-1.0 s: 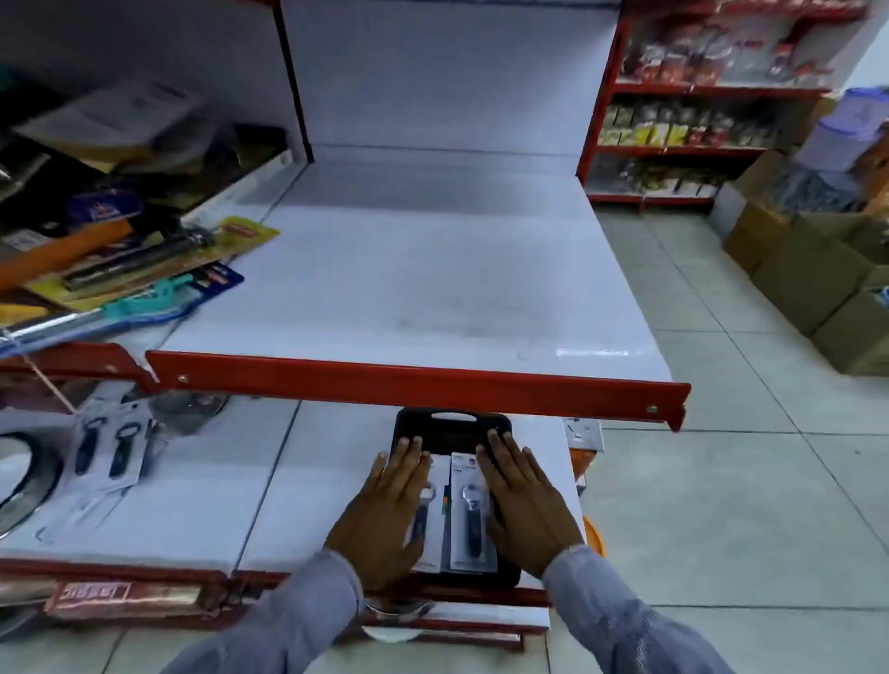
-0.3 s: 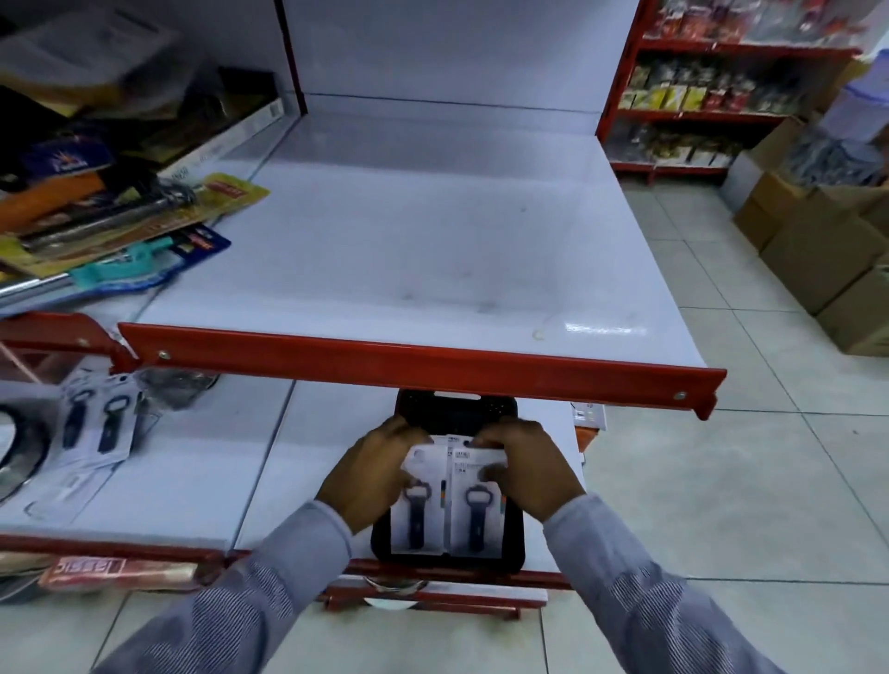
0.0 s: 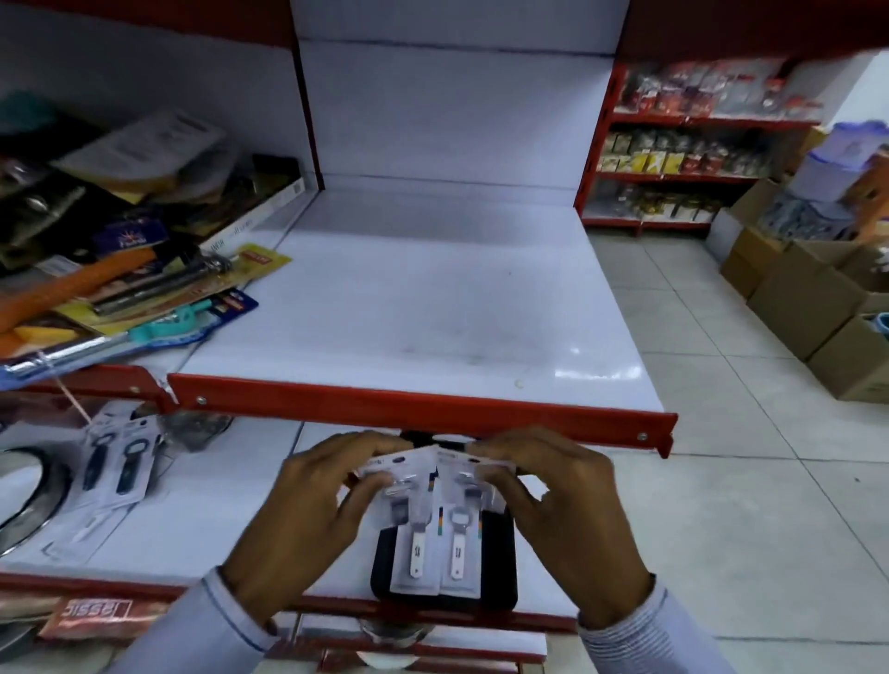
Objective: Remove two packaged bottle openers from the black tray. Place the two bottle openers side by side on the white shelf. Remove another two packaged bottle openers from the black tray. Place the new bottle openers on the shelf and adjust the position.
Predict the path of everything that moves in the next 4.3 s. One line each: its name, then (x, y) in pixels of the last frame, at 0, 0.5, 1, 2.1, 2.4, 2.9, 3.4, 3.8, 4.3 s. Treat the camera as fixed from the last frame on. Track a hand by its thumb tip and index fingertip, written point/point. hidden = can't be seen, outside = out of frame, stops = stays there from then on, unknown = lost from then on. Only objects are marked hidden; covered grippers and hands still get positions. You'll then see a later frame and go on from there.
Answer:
packaged black bottle opener: (400, 481) (379, 289) (382, 336) stops
packaged black bottle opener: (465, 481) (489, 287) (472, 335) (472, 335) (472, 335) (472, 335) hidden hidden hidden
packaged white bottle opener: (417, 545) (417, 545) (417, 545) (417, 545) (417, 545) (397, 525) (459, 341) (512, 327) (516, 340)
packaged white bottle opener: (460, 543) (460, 543) (460, 543) (460, 543) (460, 543) (472, 501) (600, 324) (596, 334) (591, 350)
left hand: (392, 475)/(412, 448) (370, 211)/(371, 185) (415, 258)/(380, 205) (422, 560)/(424, 467) (411, 556)/(423, 458) (385, 511)/(405, 501) (440, 267)/(442, 230) (508, 272)/(506, 260) (520, 355)/(530, 301)
right hand: (484, 468)/(471, 448) (516, 198)/(508, 177) (472, 259)/(498, 195) (464, 548)/(470, 466) (467, 550)/(469, 466) (486, 487)/(474, 469) (633, 225)/(627, 202) (615, 273)/(617, 270) (588, 355)/(582, 307)

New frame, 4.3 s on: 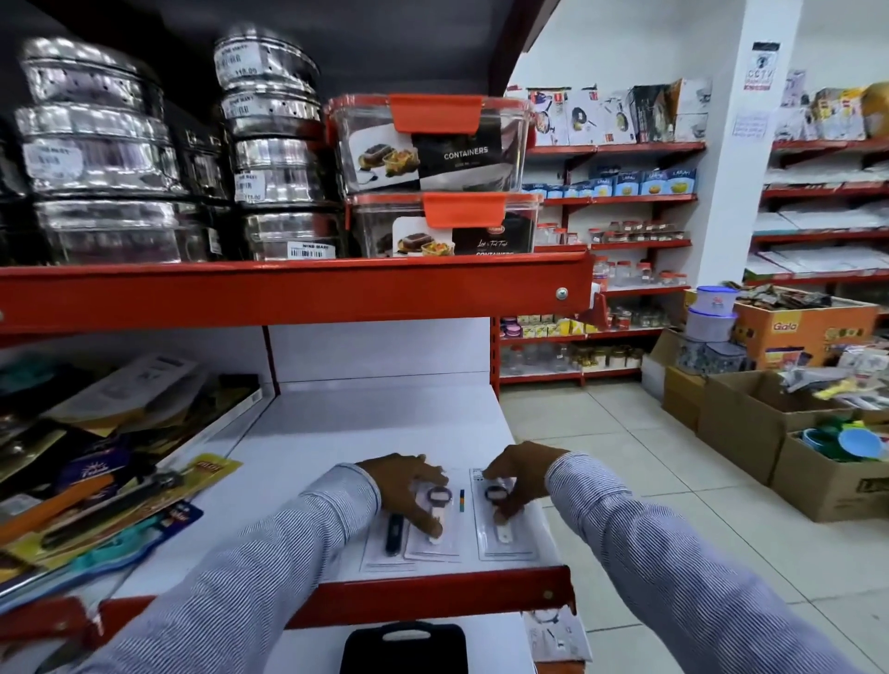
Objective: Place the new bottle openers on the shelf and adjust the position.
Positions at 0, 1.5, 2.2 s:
packaged black bottle opener: (393, 527) (314, 541) hidden
packaged white bottle opener: (435, 517) (443, 533) (440, 535)
packaged white bottle opener: (501, 516) (499, 540) (497, 541)
left hand: (438, 531)/(447, 478) (381, 552)/(389, 494) (389, 556)/(396, 496)
right hand: (496, 522)/(491, 476) (498, 546)/(450, 504) (492, 549)/(448, 509)

